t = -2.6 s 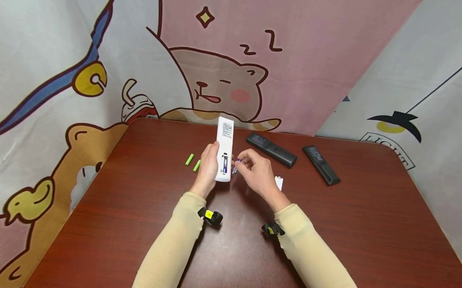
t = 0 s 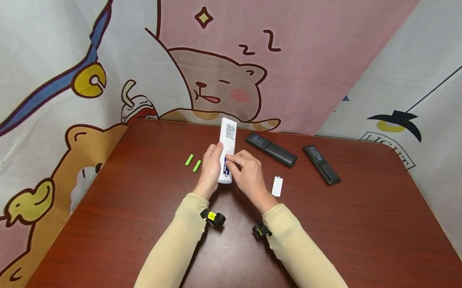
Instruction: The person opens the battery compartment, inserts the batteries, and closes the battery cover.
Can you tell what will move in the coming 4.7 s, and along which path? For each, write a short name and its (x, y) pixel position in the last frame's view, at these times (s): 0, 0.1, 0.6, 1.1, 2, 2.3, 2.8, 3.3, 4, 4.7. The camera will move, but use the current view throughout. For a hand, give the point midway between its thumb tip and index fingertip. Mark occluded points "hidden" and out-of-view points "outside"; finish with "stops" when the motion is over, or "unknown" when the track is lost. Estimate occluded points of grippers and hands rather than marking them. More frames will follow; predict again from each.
right hand: (231, 159) (231, 159) (230, 158) (230, 159) (237, 162) (240, 162) (247, 162) (255, 163) (266, 168) (279, 174)

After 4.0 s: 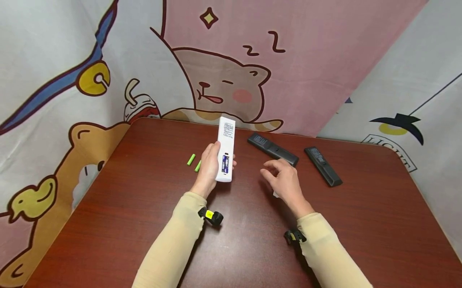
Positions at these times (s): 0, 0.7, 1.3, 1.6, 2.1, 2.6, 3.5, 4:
white battery cover: (276, 194) (276, 194) (277, 190) (277, 190) (275, 187) (272, 182) (263, 179) (260, 177)
right hand: (268, 168) (281, 175) (284, 180) (283, 181) (281, 179) (278, 174) (269, 170) (265, 168)

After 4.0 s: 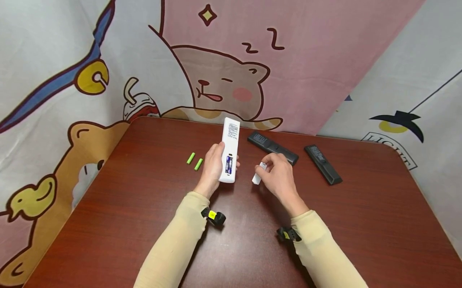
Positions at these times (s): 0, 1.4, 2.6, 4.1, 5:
white battery cover: (258, 174) (243, 168) (236, 166) stops
right hand: (265, 166) (250, 159) (242, 161) stops

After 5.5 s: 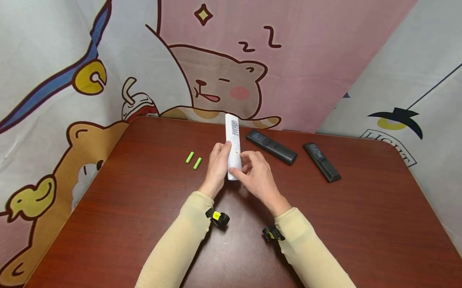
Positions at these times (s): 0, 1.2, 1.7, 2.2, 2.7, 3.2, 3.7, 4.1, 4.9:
white remote control: (234, 147) (250, 155) (263, 158) (276, 165) (288, 171) (294, 178) (299, 184) stops
white battery cover: (235, 163) (257, 170) (270, 173) (285, 178) (298, 184) (307, 191) (311, 195) stops
left hand: (235, 147) (246, 153) (234, 151) (224, 150) (218, 148) stops
right hand: (241, 165) (261, 169) (275, 173) (291, 178) (304, 185) (311, 192) (316, 196) (317, 197) (310, 180)

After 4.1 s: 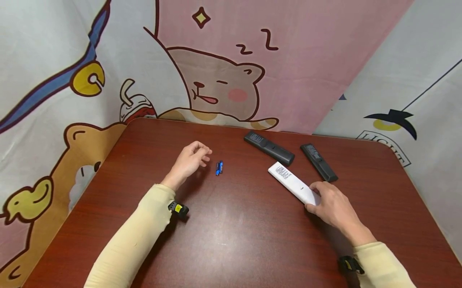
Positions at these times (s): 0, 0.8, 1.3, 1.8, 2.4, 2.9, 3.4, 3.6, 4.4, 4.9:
long black remote control: (269, 148) (269, 148) (269, 148) (269, 148) (269, 148) (267, 148) (265, 147) (263, 145) (248, 139) (234, 140)
black battery cover: (283, 155) (283, 155) (283, 155) (283, 155) (283, 155) (281, 155) (280, 154) (278, 152) (263, 148) (251, 151)
left hand: (213, 149) (214, 149) (216, 150) (218, 150) (219, 151) (218, 151) (219, 152) (219, 153) (223, 151) (221, 146)
right hand: (314, 198) (307, 181) (302, 169) (299, 161) (294, 156) (291, 155) (289, 154) (286, 152) (270, 151) (257, 154)

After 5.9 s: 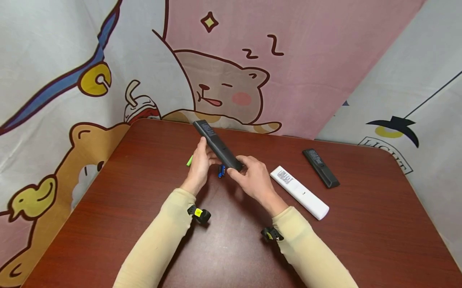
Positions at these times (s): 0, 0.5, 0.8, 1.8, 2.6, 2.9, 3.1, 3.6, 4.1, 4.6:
long black remote control: (217, 146) (213, 148) (211, 148) (212, 153) (214, 154) (215, 155) (217, 156) (219, 156) (217, 156) (213, 155)
black battery cover: (230, 159) (223, 162) (219, 163) (217, 170) (217, 171) (218, 172) (218, 173) (220, 173) (221, 173) (228, 174)
left hand: (216, 140) (213, 139) (210, 138) (213, 140) (217, 142) (219, 143) (221, 144) (224, 147) (222, 147) (218, 144)
right hand: (236, 165) (229, 169) (225, 171) (226, 163) (224, 161) (225, 161) (225, 161) (227, 162) (232, 163) (238, 164)

